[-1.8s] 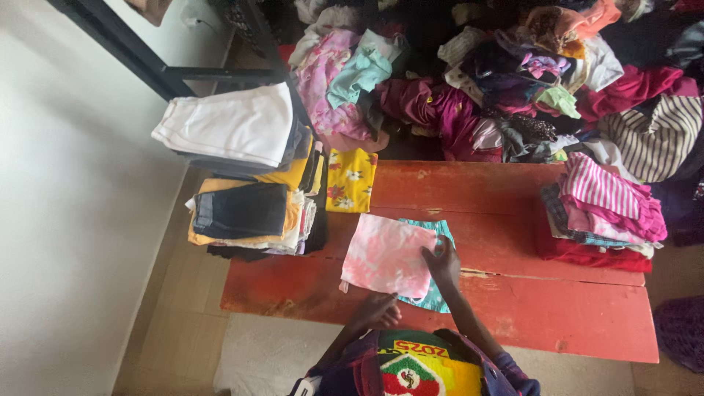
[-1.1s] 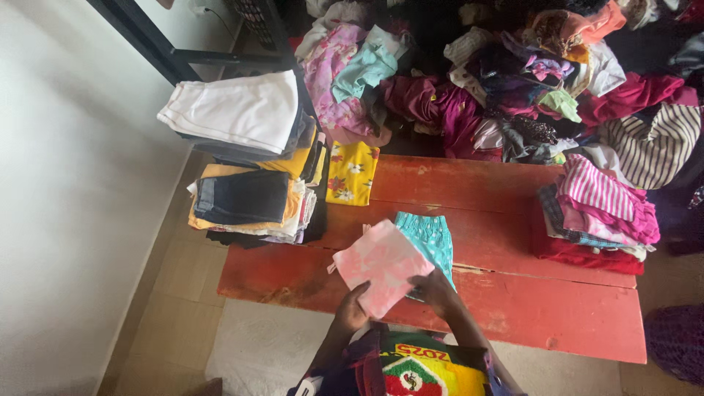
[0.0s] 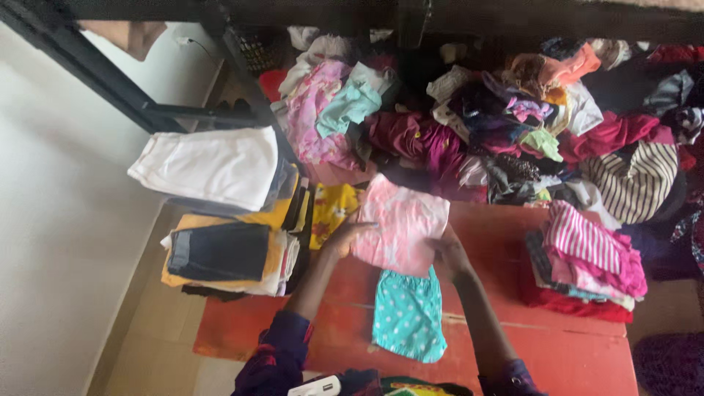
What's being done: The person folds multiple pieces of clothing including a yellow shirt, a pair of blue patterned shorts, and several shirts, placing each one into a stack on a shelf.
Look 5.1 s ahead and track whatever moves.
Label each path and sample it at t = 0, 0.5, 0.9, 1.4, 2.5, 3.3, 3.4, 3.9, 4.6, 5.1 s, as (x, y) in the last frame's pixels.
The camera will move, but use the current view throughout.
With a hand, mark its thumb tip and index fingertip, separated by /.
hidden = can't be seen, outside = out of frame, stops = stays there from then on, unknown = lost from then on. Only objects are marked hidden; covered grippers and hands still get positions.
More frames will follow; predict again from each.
turquoise polka-dot shorts: (408, 315) (408, 315) (408, 315) (408, 315) (408, 315) (408, 315) (408, 315) (408, 315) (425, 315) (418, 327)
left hand: (374, 225)/(371, 203) (376, 236)/(362, 209) (373, 237)/(362, 207) (368, 232)/(363, 225) outside unknown
right hand: (428, 242)/(428, 216) (416, 241)/(431, 214) (417, 241)/(429, 213) (393, 250)/(395, 239) (586, 257)/(572, 258) outside (642, 346)/(639, 349) (598, 279)/(602, 271) (441, 285)/(440, 275) (430, 298)/(431, 292)

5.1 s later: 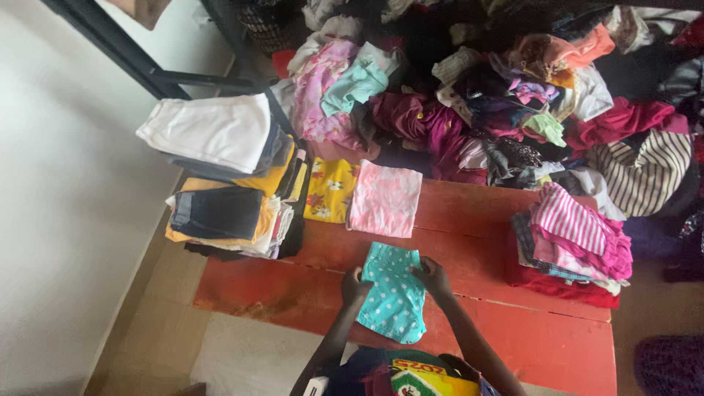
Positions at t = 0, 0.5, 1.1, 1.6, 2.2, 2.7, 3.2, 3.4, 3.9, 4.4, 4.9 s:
turquoise polka-dot shorts: (393, 291) (384, 296) (338, 284) (293, 293) (251, 273) (246, 273) (241, 276) (238, 271) stops
left hand: (374, 280)/(365, 271) (373, 290)/(370, 281) (315, 289)/(309, 278) (267, 295)/(262, 289) (231, 275)/(208, 268) (228, 289)/(215, 295) (265, 272)/(241, 256) (273, 269)/(242, 252) (272, 264)/(241, 249) (253, 289)/(223, 291) (254, 292)/(224, 292)
right hand: (410, 268)/(412, 264) (405, 274)/(407, 264) (377, 277)/(376, 270) (339, 288)/(338, 297) (304, 282)/(300, 275) (304, 272)/(288, 257) (307, 280)/(297, 263) (307, 289)/(295, 273) (307, 297)/(285, 290) stops

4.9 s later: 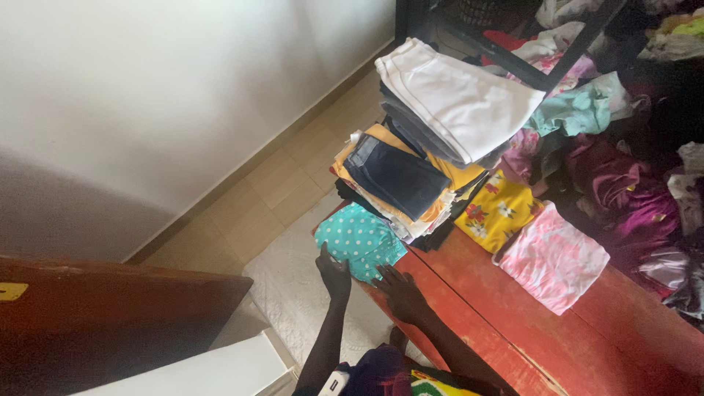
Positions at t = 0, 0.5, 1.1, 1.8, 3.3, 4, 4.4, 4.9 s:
left hand: (347, 260)/(324, 244) (347, 259)/(324, 242) (364, 259)/(343, 239) (375, 278)/(364, 259) (405, 280)/(398, 258) (480, 297)/(487, 275) (552, 343)/(566, 324) outside
right hand: (388, 299)/(374, 279) (390, 299)/(374, 279) (392, 290)/(381, 264) (393, 276)/(378, 257) (412, 289)/(405, 262) (476, 316)/(482, 289) (543, 361)/(566, 334) outside

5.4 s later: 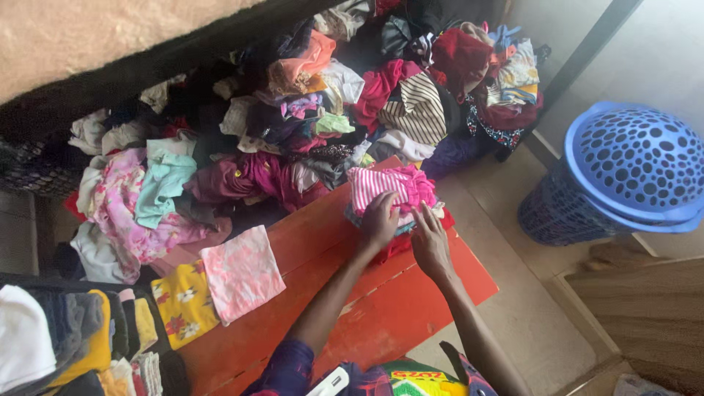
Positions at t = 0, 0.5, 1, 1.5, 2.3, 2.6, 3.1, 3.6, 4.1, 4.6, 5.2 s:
magenta dress with striped top: (391, 187) (390, 190) (376, 188) (358, 192) (299, 305) (303, 326) (312, 327) (310, 327) (309, 325) (307, 327) (303, 338)
left hand: (398, 209)/(397, 193) (402, 191)/(401, 182) (338, 178)/(350, 167) (294, 210)/(302, 191) (227, 370)/(228, 352) (227, 395)/(236, 381) (248, 380)/(244, 386) (244, 379)/(244, 377) (241, 375)/(239, 369) (246, 376)/(243, 370) outside/(240, 387)
right hand: (415, 235)/(415, 207) (413, 226)/(427, 198) (407, 226)/(410, 213) (390, 216)/(360, 221) (350, 264)/(338, 260) (354, 282)/(347, 280) (372, 290)/(370, 287) (366, 290)/(368, 283) (365, 286)/(372, 273) (360, 293)/(367, 270) (295, 365)/(288, 334)

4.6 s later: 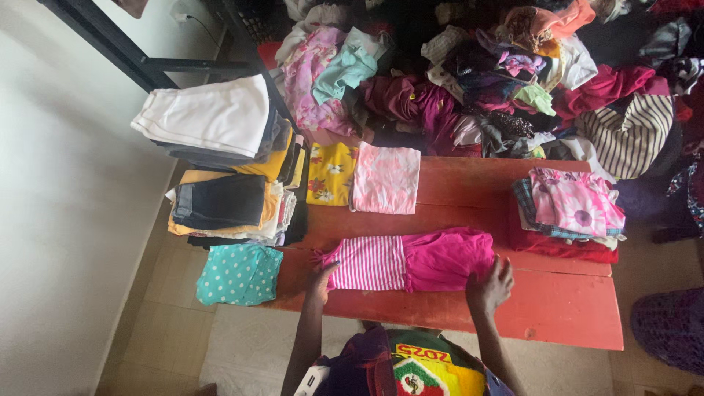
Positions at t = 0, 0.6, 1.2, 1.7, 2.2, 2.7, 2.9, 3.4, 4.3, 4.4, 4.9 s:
magenta dress with striped top: (405, 261) (398, 267) (440, 262) (439, 267) (434, 266) (438, 264) (437, 264) (440, 262) (447, 228) (440, 226) (426, 257)
left hand: (339, 261)/(336, 256) (336, 276)/(331, 265) (446, 285)/(442, 253) (409, 287)/(410, 267) (398, 278)/(386, 265) (403, 275)/(390, 268) (401, 277)/(393, 273) (413, 274)/(410, 266) (451, 315)/(467, 295) (445, 299)/(463, 271) (415, 268)/(418, 260)
right hand: (471, 268)/(492, 254) (384, 281)/(392, 255) (459, 259)/(445, 250) (448, 270)/(451, 261) (460, 268)/(466, 262) (419, 286)/(414, 271) (417, 283)/(412, 270) (415, 275)/(414, 262) (467, 234)/(465, 233) (469, 236)/(467, 233) (469, 266)/(456, 266)

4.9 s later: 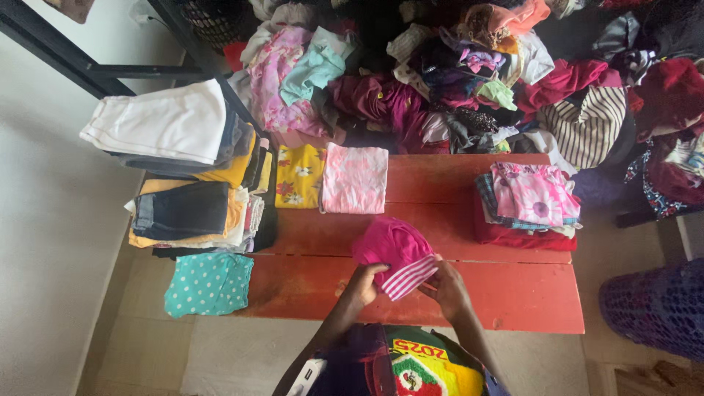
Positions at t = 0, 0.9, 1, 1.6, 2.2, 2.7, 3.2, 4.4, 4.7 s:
magenta dress with striped top: (396, 255) (374, 272) (366, 270) (357, 228) (357, 175) stops
left hand: (387, 266)/(389, 259) (359, 282)/(364, 273) (352, 282)/(357, 272) (346, 226)/(349, 215) (346, 191)/(328, 169) (347, 200)/(325, 178) (342, 204)/(328, 184) (345, 233)/(343, 219) (392, 229)/(395, 217)
right hand: (438, 262)/(426, 263) (392, 263)/(387, 250) (385, 263)/(381, 250) (377, 220)/(374, 208) (374, 182)/(380, 171) (377, 191)/(383, 171) (352, 222)/(351, 197) (355, 240)/(360, 214) (397, 242)/(405, 215)

